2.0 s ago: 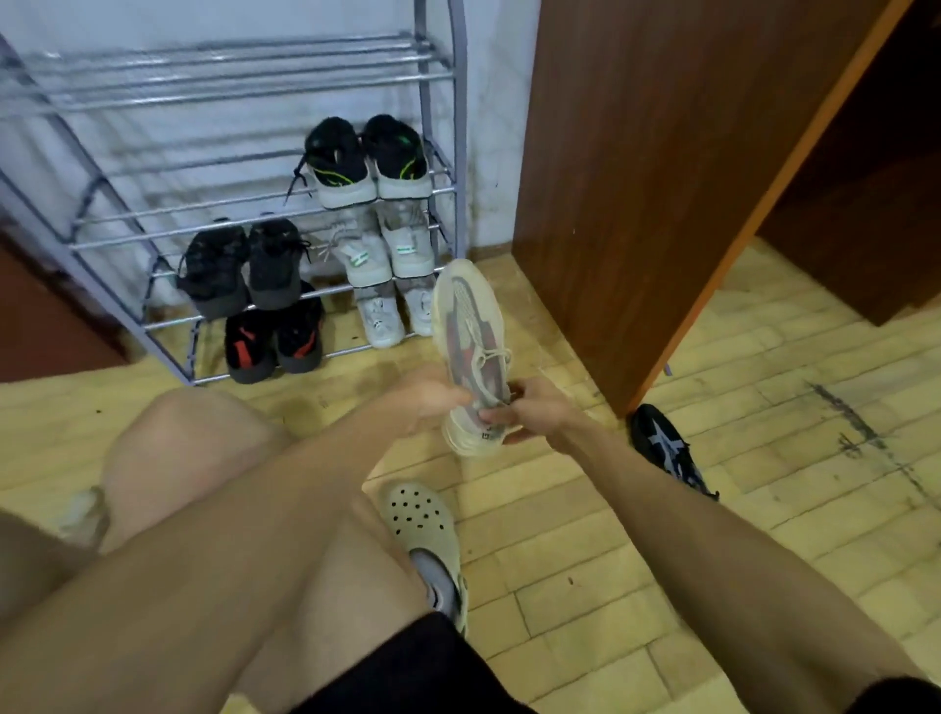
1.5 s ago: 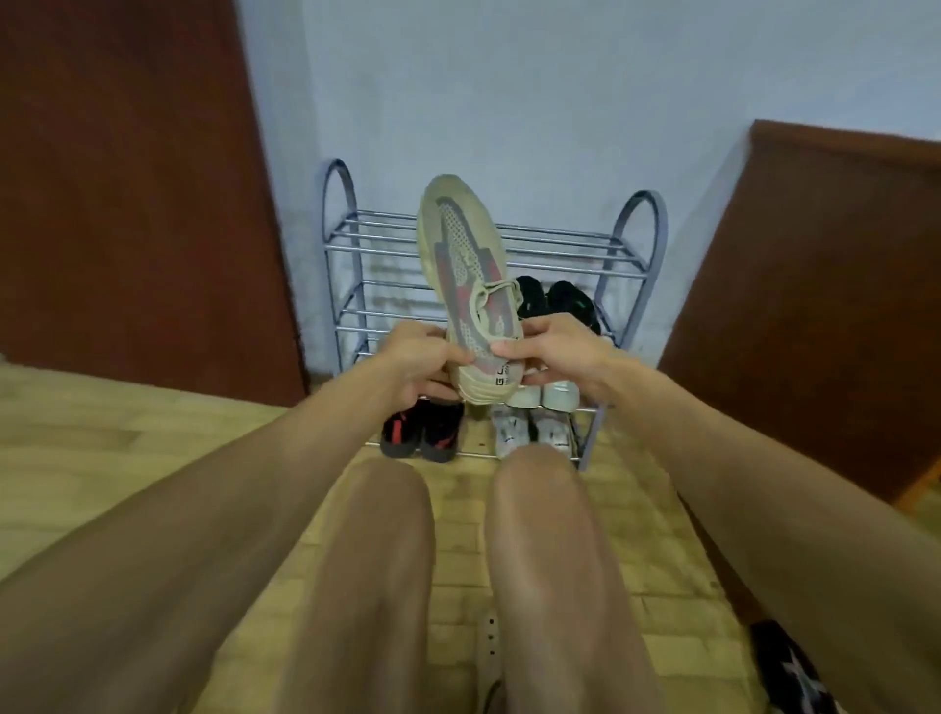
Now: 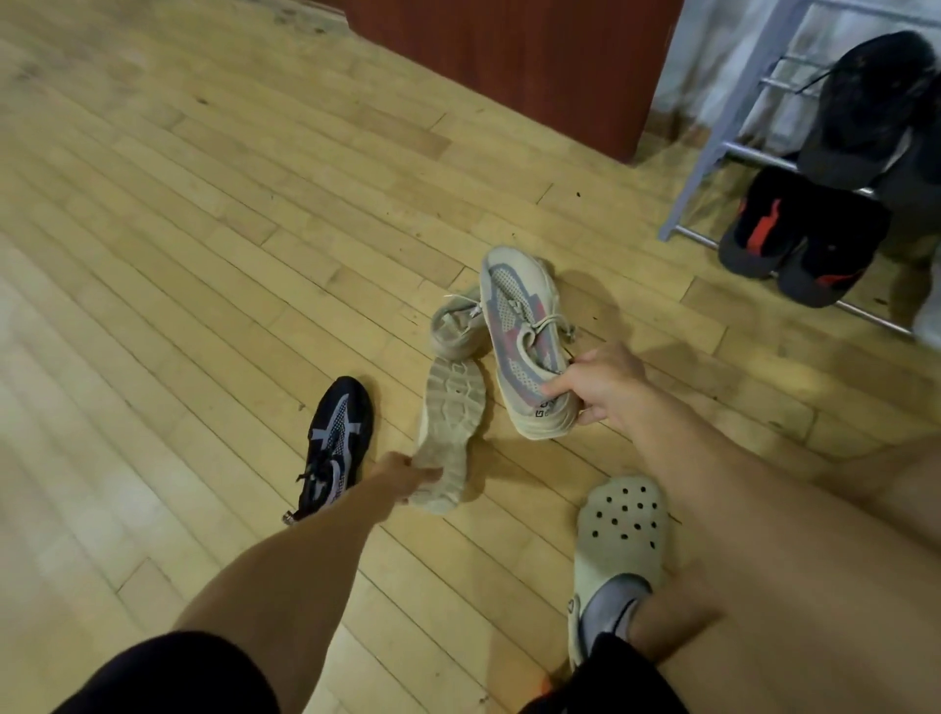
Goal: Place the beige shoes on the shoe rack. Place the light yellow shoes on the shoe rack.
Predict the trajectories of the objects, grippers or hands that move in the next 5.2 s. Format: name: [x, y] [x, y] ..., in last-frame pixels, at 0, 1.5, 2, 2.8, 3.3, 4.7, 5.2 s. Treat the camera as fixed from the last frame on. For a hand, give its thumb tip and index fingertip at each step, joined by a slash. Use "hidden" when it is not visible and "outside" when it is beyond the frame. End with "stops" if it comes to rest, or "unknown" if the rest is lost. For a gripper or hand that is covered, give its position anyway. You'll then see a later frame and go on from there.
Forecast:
beige sneaker with gray and pink pattern: [525, 342] [519, 367] [683, 185] outside outside outside outside
beige sneaker with gray and pink pattern: [447, 430] [466, 471] [565, 241] outside outside outside outside
light yellow sneaker: [460, 324] [460, 324] [460, 324] [460, 324] [460, 324] [552, 303] [579, 295]
left hand: [444, 471]/[420, 472] [455, 514]/[446, 509] [544, 315]/[527, 304] outside outside [535, 371]/[509, 372] [561, 356]/[545, 368]
right hand: [535, 397]/[549, 381] [555, 441]/[559, 403] [714, 291]/[763, 265] outside outside [599, 318]/[589, 325] [636, 327]/[623, 334]

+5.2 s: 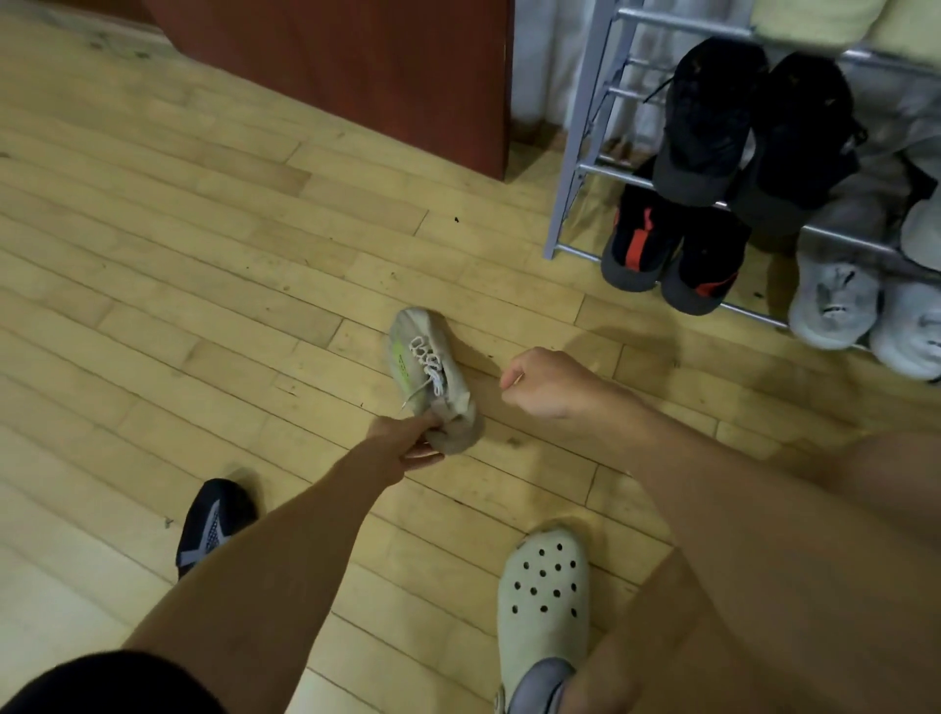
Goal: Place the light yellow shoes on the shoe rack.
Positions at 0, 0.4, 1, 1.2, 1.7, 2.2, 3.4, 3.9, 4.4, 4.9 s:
light yellow sneaker: [432, 378] [460, 313] outside outside outside outside outside hidden outside outside
left hand: [449, 419]/[434, 435] [450, 420]/[454, 406] unknown
right hand: [512, 389]/[503, 394] [489, 366]/[535, 341] unknown

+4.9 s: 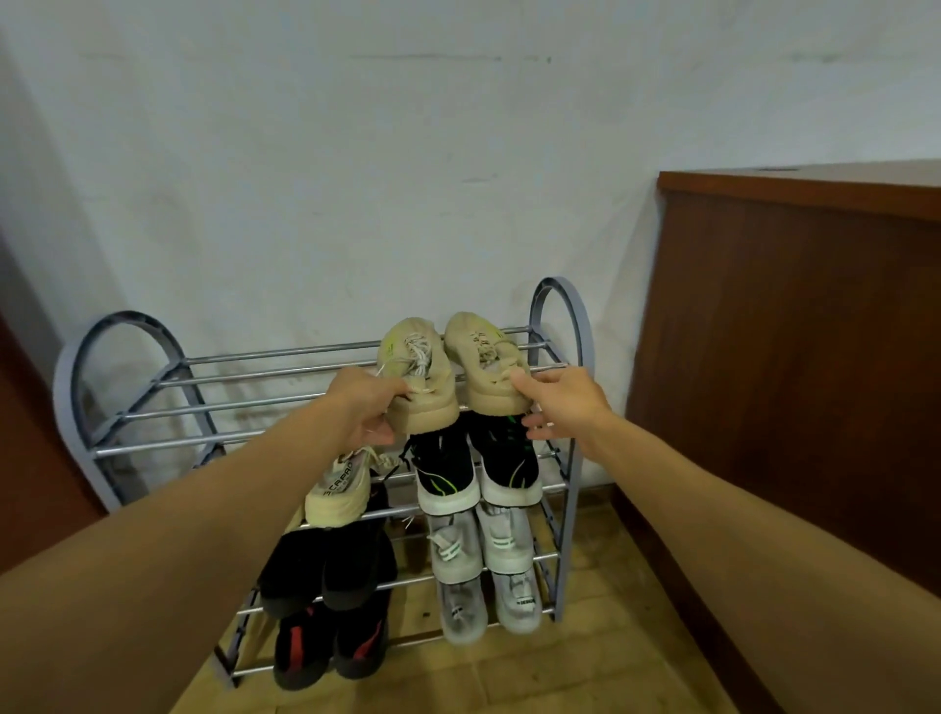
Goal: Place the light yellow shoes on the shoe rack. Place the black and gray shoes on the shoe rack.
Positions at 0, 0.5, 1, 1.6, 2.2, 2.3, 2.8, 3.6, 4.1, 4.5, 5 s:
left hand: [416, 392]/[405, 396] [639, 588]/[621, 583] outside outside outside outside outside outside unknown
right hand: [509, 373]/[523, 379] [721, 621]/[716, 620] outside outside outside outside outside outside outside outside outside

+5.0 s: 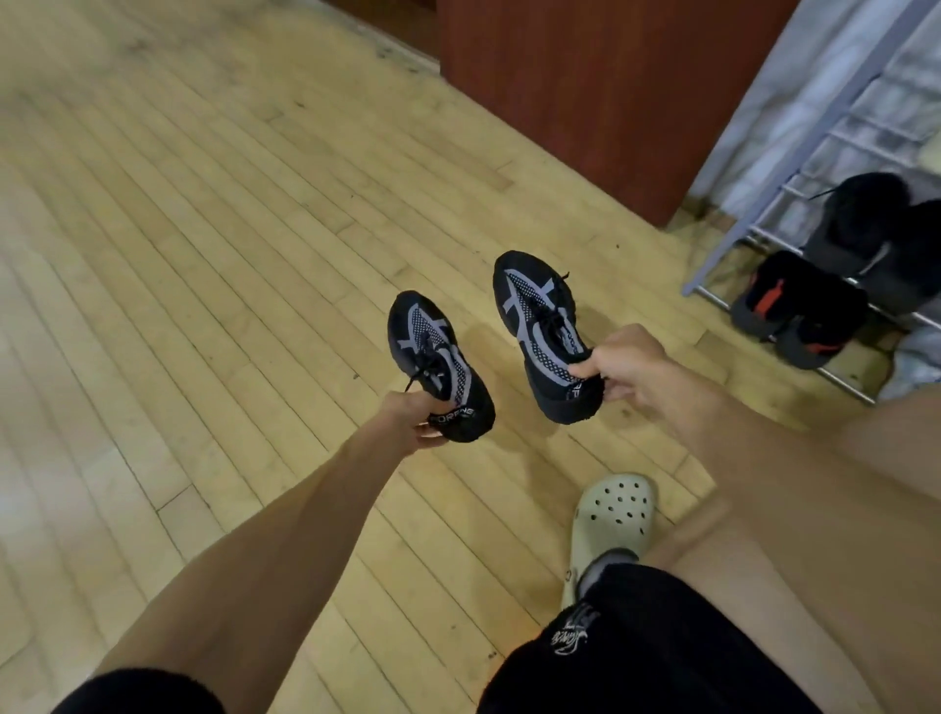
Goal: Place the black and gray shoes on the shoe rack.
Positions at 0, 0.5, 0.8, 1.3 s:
black and gray sneaker: [545, 336] outside outside outside
black and gray sneaker: [438, 365] [940, 3] outside outside
left hand: [460, 410]/[446, 407] [804, 138]/[792, 123] outside outside
right hand: [567, 375]/[579, 364] outside outside outside

